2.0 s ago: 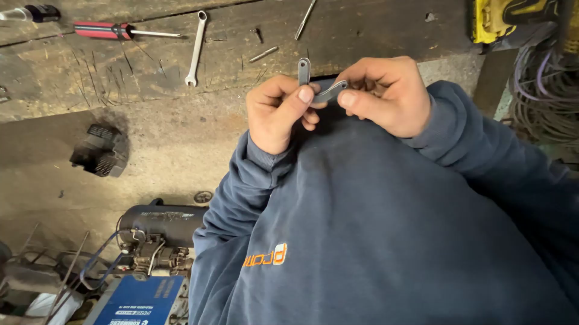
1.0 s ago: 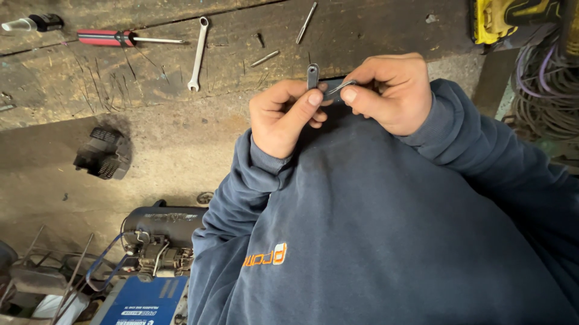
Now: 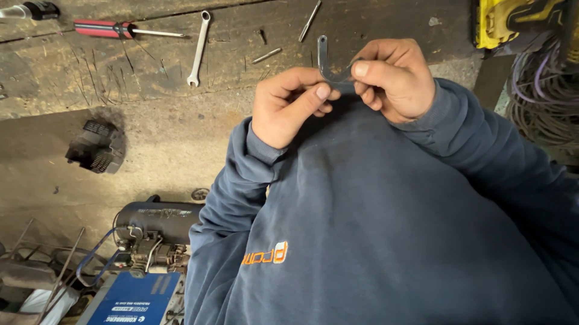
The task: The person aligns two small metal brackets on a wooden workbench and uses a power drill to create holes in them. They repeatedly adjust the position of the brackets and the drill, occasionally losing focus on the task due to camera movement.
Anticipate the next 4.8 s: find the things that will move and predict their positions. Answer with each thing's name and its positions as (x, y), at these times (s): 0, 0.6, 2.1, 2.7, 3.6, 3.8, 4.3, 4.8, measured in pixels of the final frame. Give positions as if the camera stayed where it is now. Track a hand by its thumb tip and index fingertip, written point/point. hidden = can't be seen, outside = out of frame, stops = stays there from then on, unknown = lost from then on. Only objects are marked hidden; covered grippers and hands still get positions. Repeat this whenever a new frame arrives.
stacked pair of V-shaped metal brackets: (333, 77) (323, 81) (335, 94) (343, 143) (322, 91) (320, 92) (323, 96) (324, 91)
left hand: (321, 89)/(329, 81) (322, 90)/(322, 97) (331, 107)/(330, 103) (339, 151)/(339, 139) (321, 100)/(325, 113) (318, 101)/(322, 115) (324, 103)/(325, 120) (311, 112)/(311, 87)
right hand: (361, 65)/(356, 72) (349, 81)/(348, 83) (359, 89)/(363, 79) (367, 139)/(371, 124) (365, 77)/(351, 77) (357, 86)/(354, 85) (353, 91)/(355, 88) (358, 78)/(360, 78)

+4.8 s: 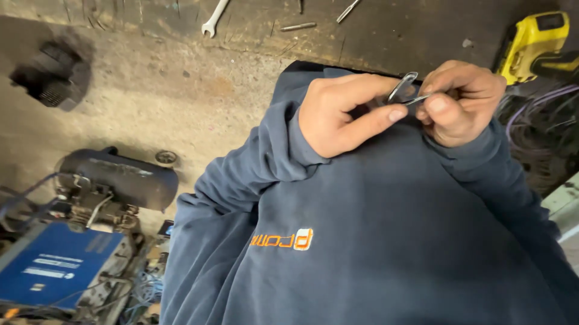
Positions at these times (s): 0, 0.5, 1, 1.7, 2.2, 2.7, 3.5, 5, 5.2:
stacked pair of V-shaped metal brackets: (403, 97) (400, 101) (399, 90) (393, 89) (391, 85) (389, 85) (393, 83) (413, 64) (411, 63)
left hand: (398, 111)/(406, 88) (379, 110)/(399, 98) (379, 109)/(398, 85) (376, 105)/(395, 82) (379, 99)/(392, 85) (380, 98)/(391, 83) (387, 90)/(391, 88) (405, 59)/(406, 65) (404, 59)/(403, 68)
right hand: (435, 96)/(428, 96) (430, 100)/(425, 97) (439, 89)/(433, 81) (426, 86)/(423, 81) (427, 85)/(424, 82) (424, 87)/(423, 83) (425, 84)/(422, 83) (441, 67)/(438, 66) (439, 63)/(439, 63)

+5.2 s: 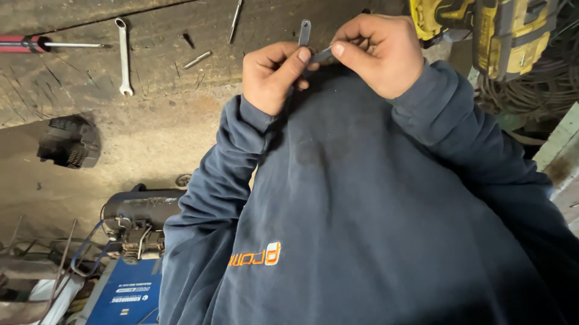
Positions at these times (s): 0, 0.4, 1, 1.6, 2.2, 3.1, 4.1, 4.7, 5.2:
stacked pair of V-shaped metal brackets: (314, 53) (314, 54) (333, 99) (333, 91) (299, 93) (292, 93) (287, 102) (306, 107) (314, 71)
left hand: (304, 52)/(312, 59) (301, 53)/(311, 56) (324, 96)/(331, 93) (325, 90)/(331, 85) (285, 110)/(298, 99) (286, 107)/(298, 89) (283, 121)/(286, 106) (297, 117)/(306, 101) (301, 82)/(314, 66)
right hand: (337, 44)/(340, 42) (347, 47)/(339, 42) (375, 99)/(359, 96) (366, 93)/(373, 77) (337, 100)/(352, 77) (330, 94)/(339, 72) (323, 124)/(340, 105) (342, 110)/(347, 97) (353, 59)/(354, 53)

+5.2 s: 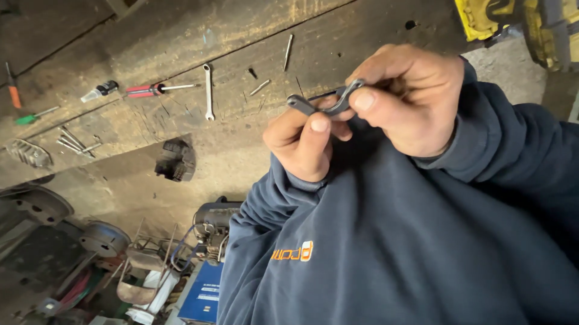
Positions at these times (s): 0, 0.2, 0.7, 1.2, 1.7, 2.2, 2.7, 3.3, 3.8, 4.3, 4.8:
stacked pair of V-shaped metal brackets: (329, 107) (340, 105) (345, 125) (346, 131) (346, 123) (344, 102) (347, 76) (355, 42) (358, 36) (355, 40) (355, 42)
left hand: (318, 118)/(332, 100) (333, 117)/(343, 106) (322, 136)/(348, 120) (323, 143)/(345, 130) (318, 135)/(340, 116) (341, 112)/(329, 116) (346, 82)/(332, 96) (328, 73)/(326, 63) (354, 44)/(348, 40) (347, 46)/(342, 45) (337, 59)/(338, 51)
right hand: (362, 94)/(363, 88) (375, 86)/(371, 80) (377, 90)/(371, 92) (381, 93)/(374, 90) (379, 97)/(376, 87) (379, 81)/(380, 79) (373, 56)/(373, 55) (374, 27)/(376, 39) (367, 25)/(367, 33) (361, 33)/(364, 35) (360, 42)/(361, 39)

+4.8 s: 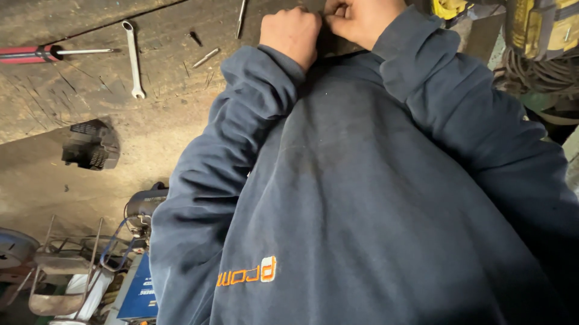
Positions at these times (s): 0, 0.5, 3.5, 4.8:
stacked pair of V-shaped metal brackets: (324, 21) (324, 23) hidden (330, 43)
left hand: (306, 39)/(307, 31) (313, 34)/(310, 32) (300, 35)/(298, 34) (322, 47)/(317, 45)
right hand: (330, 21)/(330, 18) (328, 21)/(333, 16) (334, 73)/(339, 36) (328, 73)/(331, 48)

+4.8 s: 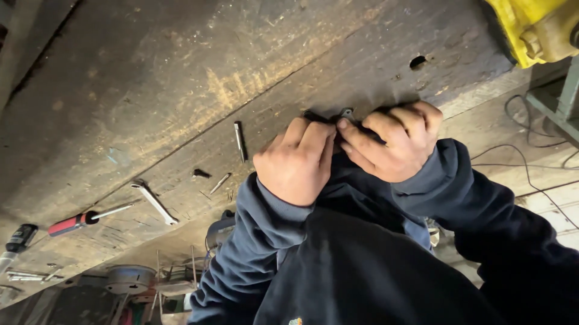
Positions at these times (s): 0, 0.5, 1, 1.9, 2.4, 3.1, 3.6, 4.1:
stacked pair of V-shaped metal brackets: (339, 117) (327, 125) (315, 140) (304, 151) (303, 150) (301, 145) (296, 155) (283, 162)
left hand: (330, 132)/(325, 135) (292, 147)/(293, 136) (300, 149)/(301, 128) (292, 152)/(285, 135) (305, 152)/(285, 128) (303, 148)/(285, 126) (297, 158)/(273, 134) (285, 184)/(277, 174)
right hand: (344, 140)/(342, 120) (353, 134)/(338, 116) (343, 138)/(336, 124) (348, 148)/(352, 122) (339, 138)/(343, 127) (338, 136)/(340, 127) (350, 138)/(352, 127) (349, 130)/(361, 116)

